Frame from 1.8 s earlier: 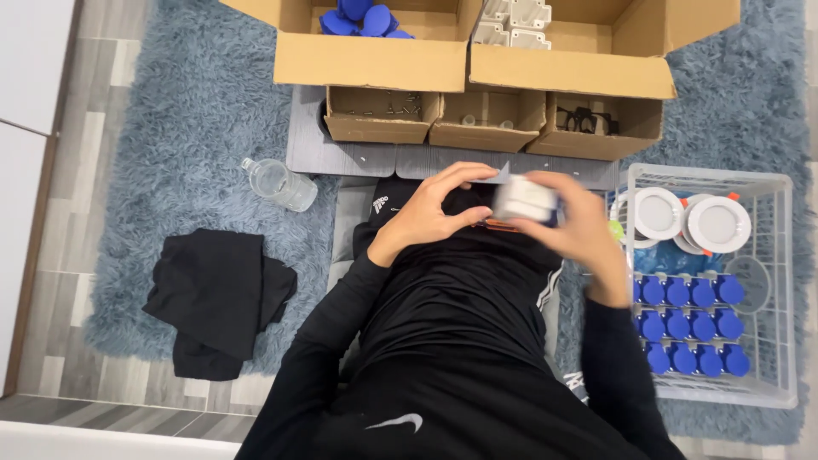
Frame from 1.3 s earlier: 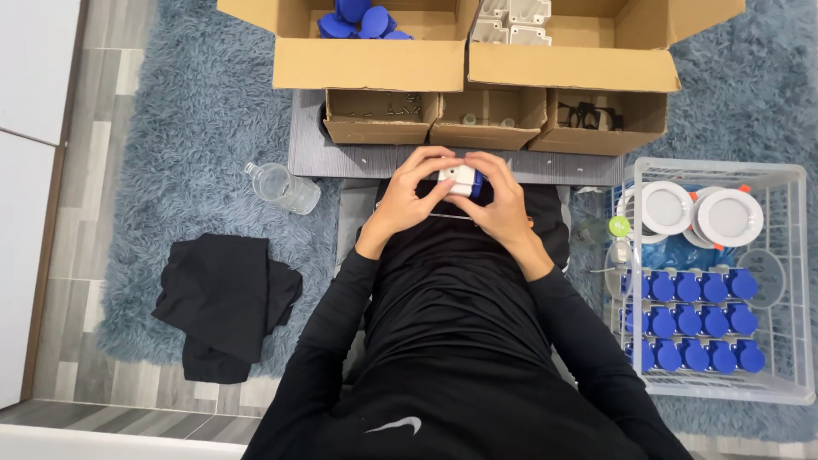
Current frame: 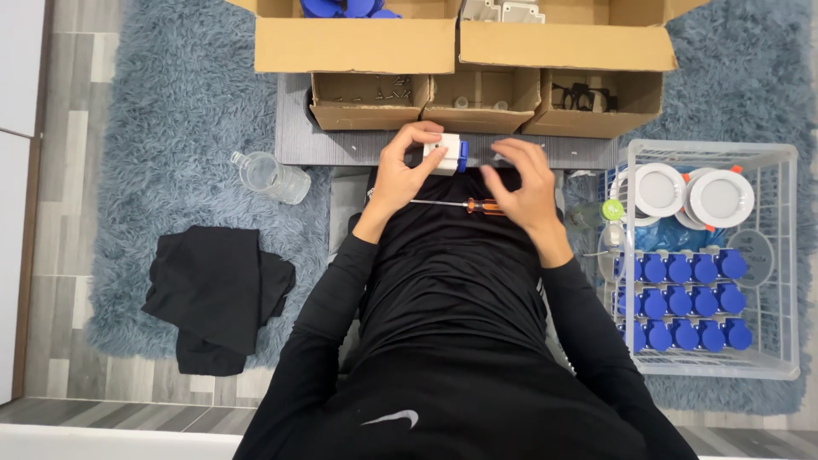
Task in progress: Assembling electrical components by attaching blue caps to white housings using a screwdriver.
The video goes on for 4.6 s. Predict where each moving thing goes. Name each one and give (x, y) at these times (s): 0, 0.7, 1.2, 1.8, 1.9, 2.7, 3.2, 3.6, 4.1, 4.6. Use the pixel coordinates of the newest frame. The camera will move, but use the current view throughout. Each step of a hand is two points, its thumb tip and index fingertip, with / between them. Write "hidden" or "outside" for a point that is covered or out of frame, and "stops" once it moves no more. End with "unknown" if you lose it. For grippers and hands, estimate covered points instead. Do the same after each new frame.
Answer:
left hand: (446, 150)/(442, 139) (443, 155)/(453, 143) (450, 158)/(456, 138) (451, 158)/(448, 148) (448, 160)/(450, 150) (452, 161)/(431, 149) (443, 159)/(451, 149) (457, 164)/(465, 155) (448, 154)/(452, 147) (456, 155)/(454, 142)
right hand: (485, 166)/(491, 147) (444, 175)/(457, 141) (443, 175)/(457, 140) (443, 178)/(455, 143) (442, 180)/(454, 145) (444, 180)/(453, 146) (448, 174)/(461, 136) stops

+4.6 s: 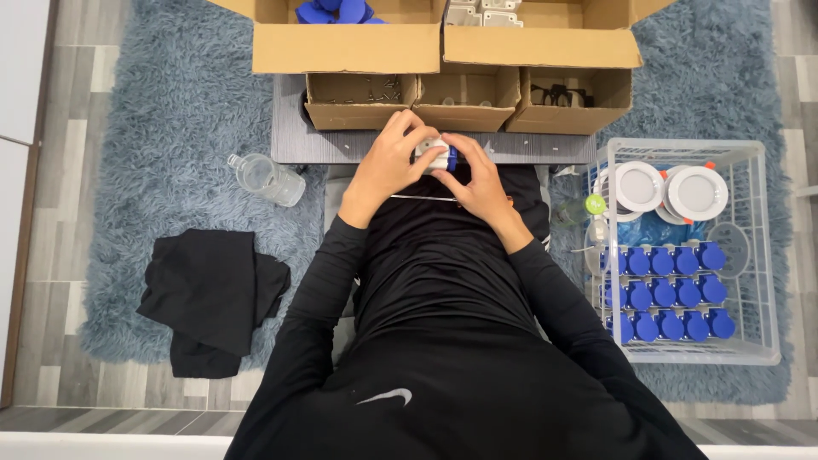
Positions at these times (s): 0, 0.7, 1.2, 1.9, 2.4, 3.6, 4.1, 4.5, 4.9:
orange-handled screwdriver: (450, 199) (450, 199) (450, 199) (450, 199) (450, 199) (450, 199) (450, 199) (461, 199) (513, 185)
left hand: (441, 149)/(438, 136) (438, 149)/(439, 142) (438, 154)/(441, 142) (474, 125)/(474, 124) (406, 370)/(405, 374) (476, 173)/(476, 163) (449, 163)/(453, 144) (449, 159)/(447, 141) (445, 160)/(445, 142)
right hand: (432, 171)/(444, 137) (433, 171)/(444, 136) (432, 172)/(443, 135) (432, 174)/(446, 142) (436, 176)/(444, 139) (438, 171)/(447, 144) (449, 174)/(458, 137) (476, 211)/(477, 193) (541, 191)/(539, 175)

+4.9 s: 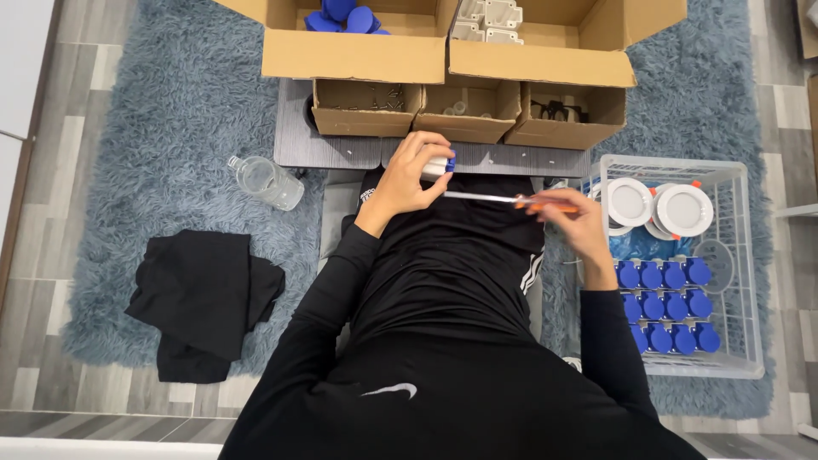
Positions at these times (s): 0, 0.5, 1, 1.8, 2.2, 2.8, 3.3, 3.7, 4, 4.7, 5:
orange-handled screwdriver: (515, 201) (529, 186) (526, 189) stops
right hand: (542, 207)/(540, 192) (572, 193)/(568, 183) (565, 191)/(558, 183) (555, 195)/(555, 182) (558, 189)/(548, 190) (555, 191)/(552, 186) (556, 191)/(556, 182) (561, 187)/(553, 184) (562, 187)/(553, 179) (561, 190)/(562, 176) (572, 181)/(550, 184)

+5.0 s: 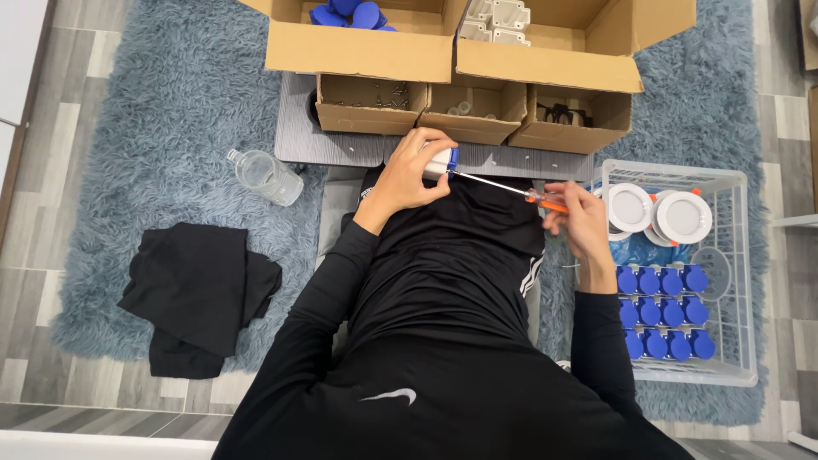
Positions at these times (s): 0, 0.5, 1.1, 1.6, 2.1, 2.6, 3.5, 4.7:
orange-handled screwdriver: (524, 194) (523, 192) (526, 191) (528, 191) (529, 191) (530, 192) (547, 185) (538, 186)
left hand: (446, 178)/(456, 146) (447, 177)/(456, 146) (448, 177)/(455, 146) (448, 177)/(455, 146) (449, 176)/(455, 146) (449, 177)/(455, 147) (434, 131)/(434, 131) (442, 187)/(461, 160)
right hand: (573, 182)/(551, 185) (569, 183)/(552, 184) (565, 191)/(562, 182) (562, 193)/(562, 181) (562, 193)/(564, 181) (565, 196)/(567, 181) (592, 194)/(583, 185) (591, 189)/(582, 182)

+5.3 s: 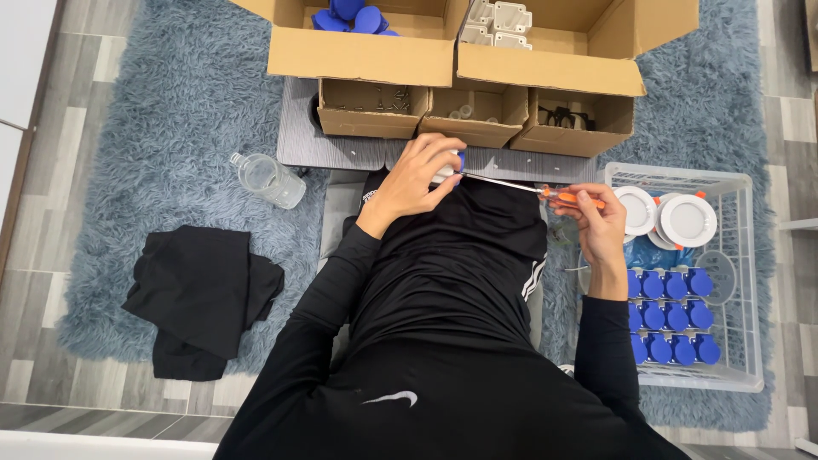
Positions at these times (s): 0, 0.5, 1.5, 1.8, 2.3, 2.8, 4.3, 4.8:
right hand: (587, 191)/(577, 185) (579, 193)/(569, 188) (551, 210)/(558, 192) (564, 196)/(556, 190) (567, 192)/(556, 191) (569, 192)/(555, 191) (566, 194)/(564, 184) (565, 196)/(564, 184)

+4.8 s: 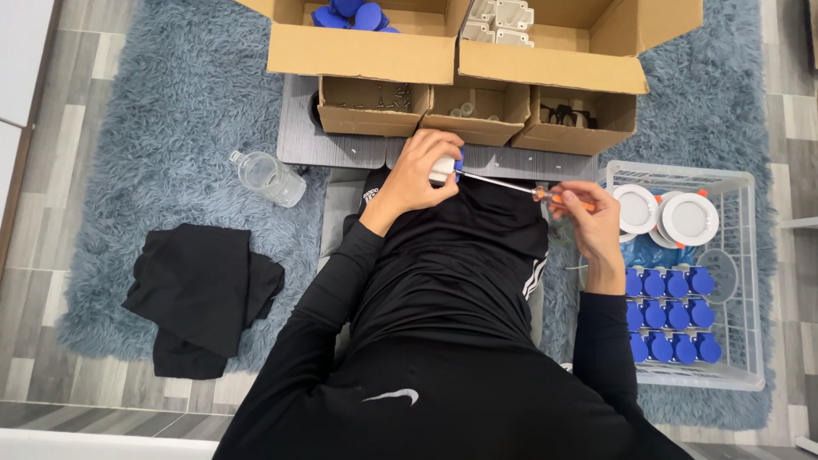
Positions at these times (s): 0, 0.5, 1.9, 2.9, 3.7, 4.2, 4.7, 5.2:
orange-handled screwdriver: (532, 192) (530, 187) (532, 190) (548, 186) (548, 170) (544, 182) (545, 187) (540, 189)
left hand: (455, 178)/(459, 160) (451, 176)/(458, 157) (457, 176)/(462, 151) (422, 119)/(424, 115) (458, 176)/(460, 139) (457, 181)/(468, 148) (466, 182)/(468, 166) (466, 176)/(467, 163)
right hand: (567, 192)/(565, 180) (564, 190)/(563, 181) (561, 201)/(565, 190) (578, 207)/(584, 196) (596, 193)/(591, 175) (595, 191)/(589, 180) stops

